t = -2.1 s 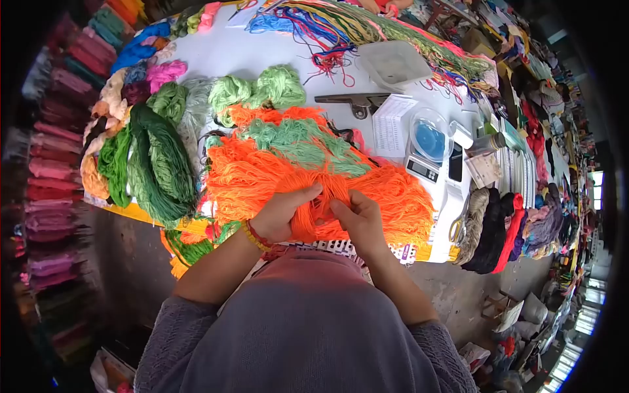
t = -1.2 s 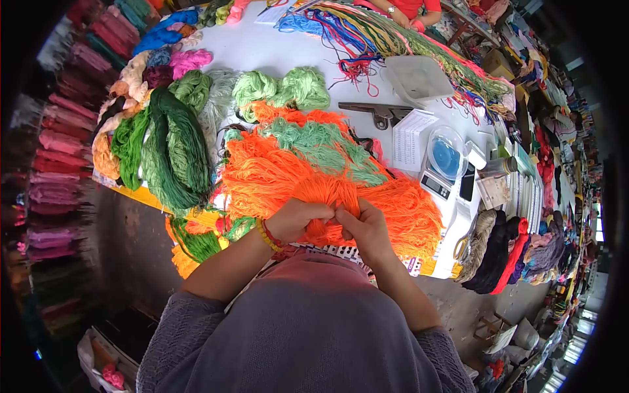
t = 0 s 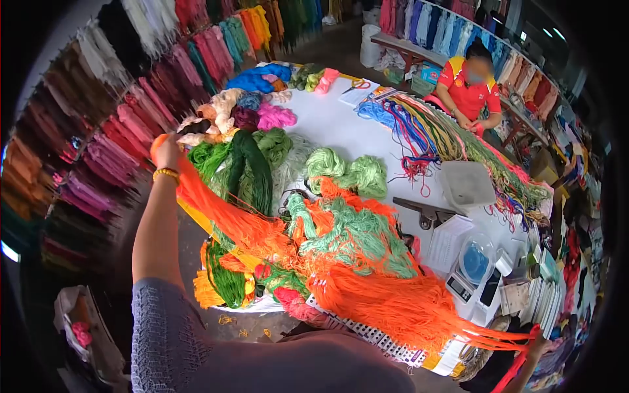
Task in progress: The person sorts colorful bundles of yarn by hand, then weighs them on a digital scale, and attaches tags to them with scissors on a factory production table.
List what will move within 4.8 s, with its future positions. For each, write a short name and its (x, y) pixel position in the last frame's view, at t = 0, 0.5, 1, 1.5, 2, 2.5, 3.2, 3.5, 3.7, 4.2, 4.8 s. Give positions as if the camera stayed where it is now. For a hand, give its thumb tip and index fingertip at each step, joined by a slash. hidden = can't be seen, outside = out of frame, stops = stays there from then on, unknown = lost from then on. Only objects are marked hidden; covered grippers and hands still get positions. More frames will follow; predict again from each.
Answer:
large orange yarn bundle: (224, 213) (364, 251) (386, 266) (379, 272) (388, 277) (387, 277) (387, 278) (383, 279) (381, 281) stops
small orange yarn skein: (477, 332) (528, 284) (561, 231) (558, 224) (535, 235) (516, 250) (549, 226) (553, 229) (525, 243) (473, 264) (472, 265)
left hand: (171, 132)/(178, 135) (403, 267)/(412, 271) (425, 295)/(427, 295) (415, 302)/(418, 303) (423, 314)/(424, 311) (422, 315)/(422, 313) (423, 317)/(424, 314) (419, 318)/(420, 315) (417, 319)/(418, 317) (415, 325)/(416, 321) (413, 303)/(418, 307)

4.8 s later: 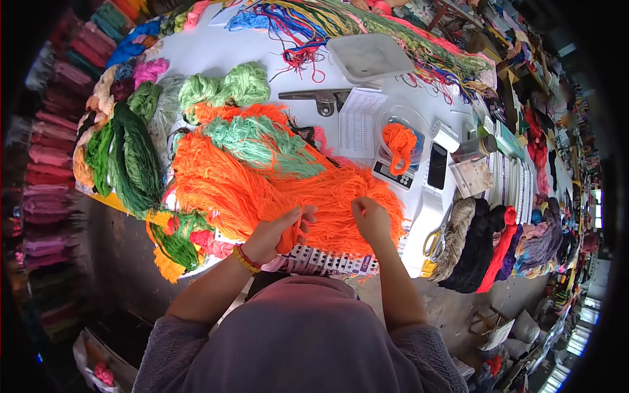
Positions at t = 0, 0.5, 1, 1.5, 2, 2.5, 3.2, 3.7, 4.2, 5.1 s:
large orange yarn bundle: (236, 195) (250, 205) (235, 209) (215, 206) (202, 196) (199, 182) (183, 182) (204, 198) (215, 193) (270, 198)
thin orange yarn strands: hidden hidden hidden hidden hidden (334, 205) (447, 173) (485, 88) (443, 111) hidden
left hand: (295, 209)/(312, 212) (315, 220)/(325, 213) (307, 228)/(316, 221) (285, 228)/(292, 226) (263, 221)/(268, 217) (171, 174)/(175, 175) (217, 179)/(236, 170) (273, 238)/(286, 221) (276, 232)/(291, 229) (326, 234)/(330, 234)
right hand: (356, 208)/(358, 205) (320, 226)/(315, 226) (313, 233)/(309, 233) (297, 230)/(296, 234) (283, 221)/(279, 225) (366, 203)/(360, 209) (533, 151)/(522, 149) unknown

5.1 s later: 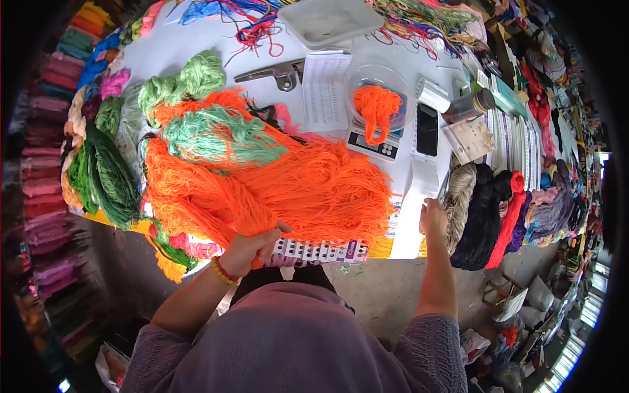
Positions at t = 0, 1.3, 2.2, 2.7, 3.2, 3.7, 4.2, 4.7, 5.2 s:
large orange yarn bundle: (208, 199) (230, 206) (198, 201) (140, 215) (124, 211) (121, 211) (81, 225) (105, 225) (117, 221)
small orange yarn skein: (376, 108) (376, 108) (371, 104) (279, 176) (228, 186) (225, 189) (175, 209) (200, 201) (213, 229)
small white number tag: hidden hidden (381, 104) (230, 155) (190, 153) (190, 162) (123, 191) (159, 231) (167, 271)
left hand: (277, 231)/(286, 230) (295, 233)/(298, 234) (260, 236)/(268, 233) (199, 225)/(209, 216) (175, 215)/(174, 202) (167, 215)/(169, 205) (111, 246)/(104, 181) (144, 245)/(151, 196) (166, 253)/(175, 246)
right hand: (424, 206)/(425, 201) (413, 198)/(415, 196) (385, 128)/(383, 103) (221, 201)/(247, 157) (182, 201)/(204, 156) (188, 202)/(196, 159) (162, 253)/(112, 196) (167, 232)/(166, 227) (170, 262)/(148, 258)

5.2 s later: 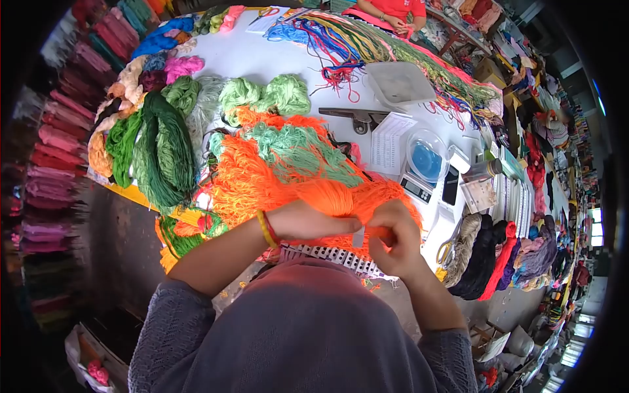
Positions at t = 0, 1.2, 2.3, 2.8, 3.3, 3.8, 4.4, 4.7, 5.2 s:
large orange yarn bundle: (280, 192) (175, 169) (262, 180) (270, 183) (271, 182) (283, 179) (243, 156) (242, 148) (166, 159)
small orange yarn skein: (375, 216) (456, 225) hidden hidden hidden hidden hidden hidden hidden
small orange yarn skein: hidden hidden hidden hidden hidden hidden (408, 194) (421, 197) (470, 239)
left hand: (356, 224)/(351, 223) (96, 125)/(103, 124) (322, 189)/(344, 194) (313, 205)/(321, 204) (312, 209)/(320, 209) (309, 196)/(317, 193) (124, 111)/(128, 115) (123, 96)/(128, 98) (101, 114)/(104, 120)
right hand: (377, 227)/(376, 219) (516, 221)/(510, 223) (320, 214)/(324, 216) (324, 208)/(323, 208) (322, 212)/(327, 217) (319, 204)/(322, 217) (455, 190)/(455, 203) (473, 195)/(474, 208) (519, 235)/(519, 236)

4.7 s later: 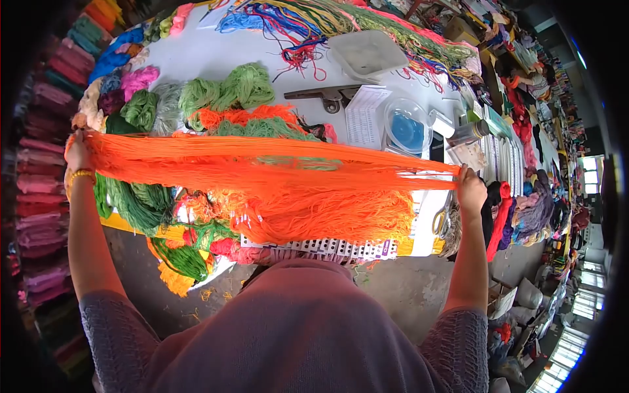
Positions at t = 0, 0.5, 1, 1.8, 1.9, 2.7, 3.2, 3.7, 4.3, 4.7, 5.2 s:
large orange yarn bundle: (201, 163) (137, 183) (239, 159) (291, 178) (292, 180) (297, 194) (306, 197) (304, 205) (300, 206) (296, 202) (278, 194)
small orange yarn skein: (408, 175) (464, 209) (507, 128) (450, 108) (448, 105) (402, 131) stops
left hand: (79, 132)/(85, 133) (63, 157)/(67, 161) (229, 131)/(250, 132) (319, 172)/(340, 173) (317, 180)/(336, 180) (340, 203)/(350, 208) (364, 207)/(368, 204) (366, 213)/(369, 209) (363, 217)/(365, 217) (361, 219)/(363, 216) (302, 195)/(309, 196)
right hand: (463, 166)/(466, 179) (516, 200)/(516, 201) unknown

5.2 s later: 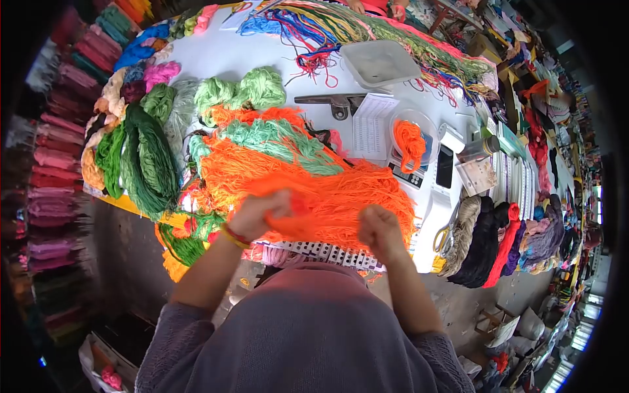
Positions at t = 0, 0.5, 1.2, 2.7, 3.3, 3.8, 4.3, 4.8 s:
large orange yarn bundle: (260, 187) (179, 177) (215, 174) (305, 198) (332, 200) (330, 202) (320, 198) (317, 195)
thin orange yarn strands: (344, 211) (444, 215) (495, 95) hidden hidden hidden hidden hidden
left hand: (283, 190)/(290, 192) (119, 152)/(123, 153) (253, 182)/(272, 177) (354, 233)/(356, 236) (368, 233)/(368, 236) (368, 234)/(369, 237) (361, 232)/(362, 233) (360, 230)/(362, 231)
right hand: (366, 209)/(362, 219) (489, 207)/(483, 212) unknown

